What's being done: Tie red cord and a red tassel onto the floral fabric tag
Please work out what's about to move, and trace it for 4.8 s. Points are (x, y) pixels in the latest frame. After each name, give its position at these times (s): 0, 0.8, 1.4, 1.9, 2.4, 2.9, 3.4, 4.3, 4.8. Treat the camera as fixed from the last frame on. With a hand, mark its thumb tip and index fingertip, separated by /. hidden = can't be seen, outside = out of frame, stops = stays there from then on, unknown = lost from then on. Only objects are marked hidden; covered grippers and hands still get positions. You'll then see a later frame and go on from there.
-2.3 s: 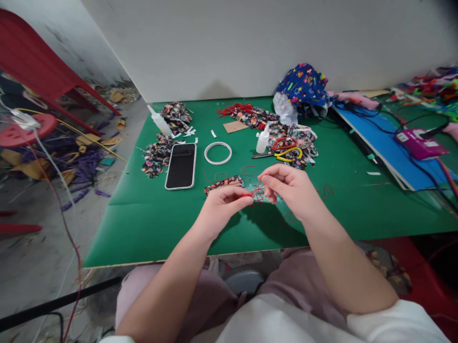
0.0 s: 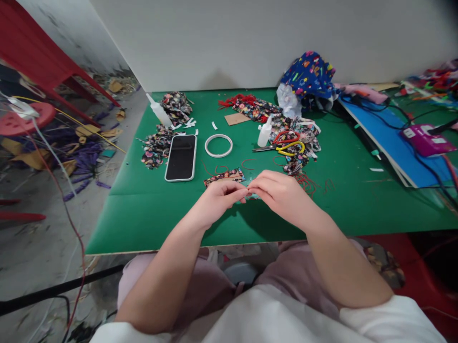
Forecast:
thin red cord with small red tassel: (250, 192) (248, 190) (254, 189) (251, 190) (250, 185) (248, 184) (246, 183) (165, 158) (172, 163)
left hand: (250, 190)/(249, 198) (249, 189)/(248, 195) (251, 190)/(254, 171) (250, 188)/(260, 180) (249, 186)/(247, 184) (247, 185)/(245, 182) (245, 185)/(243, 182) (157, 159)/(157, 155) (165, 164)/(168, 161)
right hand: (252, 190)/(249, 194) (252, 189)/(246, 192) (253, 189)/(250, 192) (252, 189)/(250, 193) (253, 185)/(250, 187) (253, 184)/(249, 187) (252, 183)/(248, 186) (212, 175)/(213, 176) (209, 173)/(207, 176)

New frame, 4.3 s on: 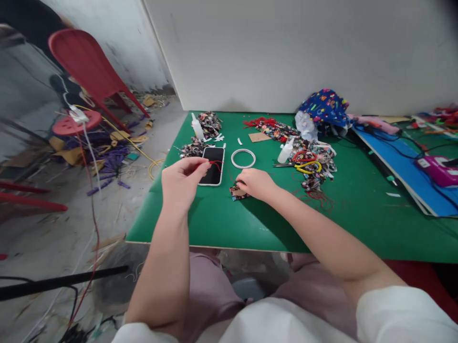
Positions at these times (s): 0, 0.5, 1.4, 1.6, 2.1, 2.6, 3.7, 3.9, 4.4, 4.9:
thin red cord with small red tassel: (214, 164) (217, 168) (228, 173) (226, 171) (226, 169) (224, 168) (233, 190) (235, 226) (242, 242) (244, 234)
left hand: (209, 164)/(208, 161) (212, 169)/(213, 167) (225, 175)/(226, 172) (225, 173)/(226, 170) (224, 171)/(226, 165) (222, 170)/(223, 166) (230, 190)/(231, 192) (231, 217)/(230, 222) (236, 239)/(244, 257) (239, 226)/(248, 235)
right hand: (239, 183)/(239, 184) (237, 181)/(235, 183) (227, 160)/(226, 157) (225, 161)/(223, 158) (225, 162)/(221, 160) (226, 165)/(223, 164) (235, 187)/(236, 187) (236, 203)/(238, 206) (244, 229)/(241, 233) (257, 208)/(253, 214)

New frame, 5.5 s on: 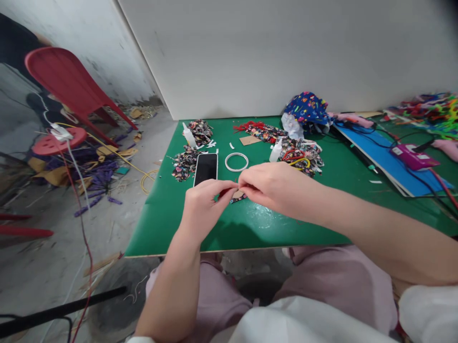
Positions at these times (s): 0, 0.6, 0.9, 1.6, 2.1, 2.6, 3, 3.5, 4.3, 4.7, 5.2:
thin red cord with small red tassel: (238, 188) (234, 175) (237, 178) (254, 194) (263, 237) (270, 233) (271, 224) (270, 226) (268, 184) (265, 183) (263, 181)
left hand: (233, 190)/(238, 188) (230, 175)/(230, 173) (235, 176)/(235, 174) (253, 191)/(253, 192) (259, 237)/(268, 252) (271, 258)/(272, 259) (270, 244)/(270, 248) (264, 225)/(272, 233) (265, 187)/(265, 184) (260, 184)/(263, 179) (258, 179)/(258, 180)
right hand: (243, 189)/(247, 191) (243, 189)/(232, 187) (249, 190)/(234, 184) (257, 189)/(252, 190) (266, 220)/(259, 225) (276, 231)/(263, 228) (280, 215)/(276, 219) (281, 205)/(278, 213) (274, 188)/(270, 190) (273, 189)/(266, 190) (276, 189)/(265, 188)

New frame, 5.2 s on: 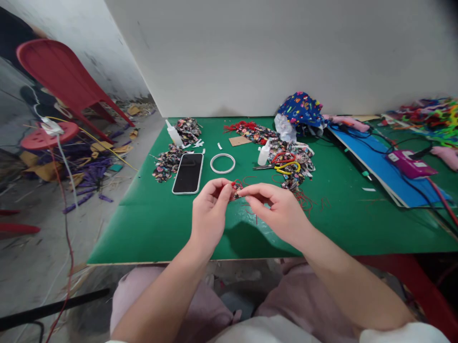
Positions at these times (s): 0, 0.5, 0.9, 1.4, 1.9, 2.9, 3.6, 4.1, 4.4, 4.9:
thin red cord with small red tassel: (235, 188) (239, 193) (250, 234) (249, 229) (246, 243) (248, 211) (239, 192) (234, 187) stops
left hand: (230, 185)/(232, 186) (236, 192)/(236, 192) (238, 226)/(249, 233) (245, 243)/(251, 250) (237, 236)/(243, 245) (239, 212)/(243, 211) (234, 195)/(236, 193) (229, 189)/(231, 187) stops
right hand: (249, 198)/(237, 195) (246, 197)/(235, 192) (248, 209)/(246, 213) (254, 220)/(250, 228) (254, 217)/(249, 225) (255, 200)/(254, 202) (247, 201)/(242, 204) (248, 204)/(233, 194) stops

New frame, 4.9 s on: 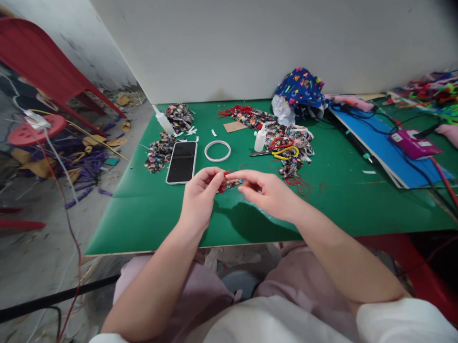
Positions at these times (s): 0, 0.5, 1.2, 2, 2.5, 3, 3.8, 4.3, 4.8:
thin red cord with small red tassel: (226, 176) (232, 180) (235, 233) (235, 204) (238, 198) (235, 190) (230, 186) (227, 194) (230, 182)
left hand: (224, 174)/(225, 175) (228, 179)/(230, 180) (227, 227)/(237, 244) (227, 201)/(232, 203) (233, 200)/(236, 201) (228, 189)/(231, 187) (221, 185)/(222, 184) (219, 180)/(223, 178) (220, 181)/(224, 178)
right hand: (243, 190)/(225, 179) (238, 183)/(228, 184) (241, 215)/(235, 219) (243, 196)/(240, 199) (245, 191)/(242, 194) (243, 196)/(236, 199) (239, 200)/(227, 189) (231, 206)/(224, 204) (240, 191)/(239, 188)

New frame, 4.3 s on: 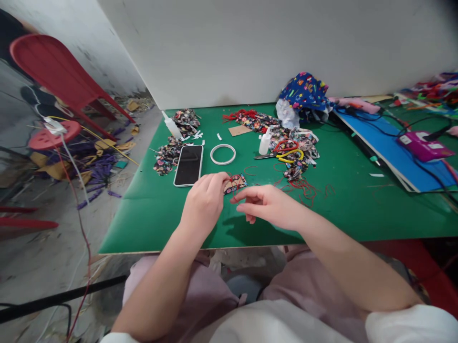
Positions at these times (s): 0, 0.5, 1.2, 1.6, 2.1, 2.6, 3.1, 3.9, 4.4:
thin red cord with small red tassel: (233, 196) (236, 184) (237, 186) (236, 185) (238, 188) (244, 247) (247, 223) (243, 198) (237, 189)
left hand: (225, 183)/(229, 181) (227, 184)/(230, 181) (231, 187)/(235, 184) (230, 183)/(233, 182) (234, 185)/(234, 185) (237, 236)/(241, 245) (241, 222)/(245, 226) (238, 204)/(243, 200) (231, 191)/(235, 187)
right hand: (237, 208)/(231, 206) (246, 193)/(245, 190) (241, 196)/(236, 199) (240, 195)/(235, 195) (244, 193)/(235, 192) (247, 220)/(244, 226) (253, 213)/(251, 219) (251, 203)/(247, 208) (249, 196)/(237, 197)

